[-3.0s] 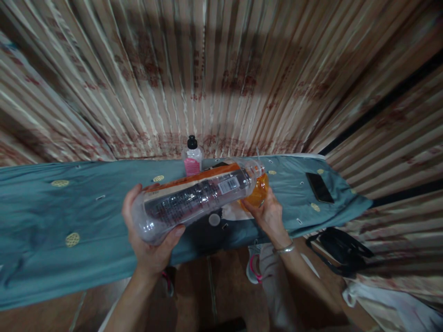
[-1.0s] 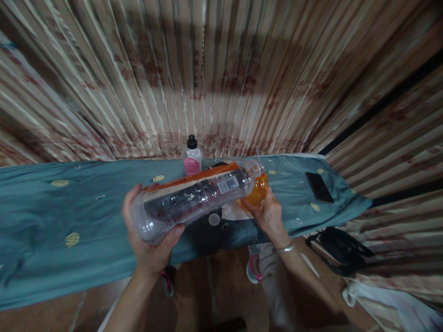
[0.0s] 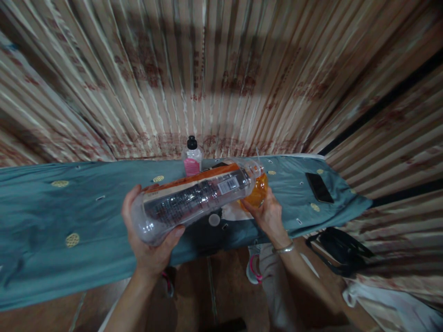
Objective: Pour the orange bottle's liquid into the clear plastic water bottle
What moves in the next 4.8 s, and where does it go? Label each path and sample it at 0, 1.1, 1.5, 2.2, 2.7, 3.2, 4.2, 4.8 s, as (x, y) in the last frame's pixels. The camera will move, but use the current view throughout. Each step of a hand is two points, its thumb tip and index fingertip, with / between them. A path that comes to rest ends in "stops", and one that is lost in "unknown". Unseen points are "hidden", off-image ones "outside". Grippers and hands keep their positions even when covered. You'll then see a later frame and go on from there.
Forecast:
left hand: (186, 224)/(139, 186) (186, 225)/(140, 186) (186, 225)/(139, 185) (186, 226)/(143, 188) (186, 221)/(148, 186) (191, 216)/(152, 184) (183, 219)/(146, 186) (181, 221)/(150, 186)

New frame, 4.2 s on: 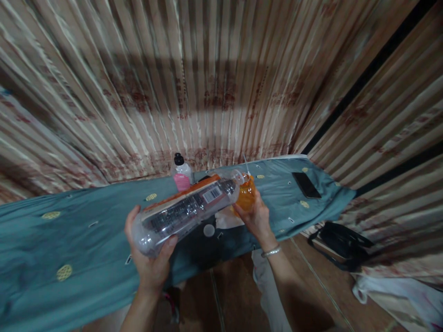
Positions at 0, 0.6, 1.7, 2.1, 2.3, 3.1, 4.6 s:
left hand: (175, 232)/(138, 205) (173, 234)/(143, 205) (171, 236)/(136, 206) (167, 237)/(133, 206) stops

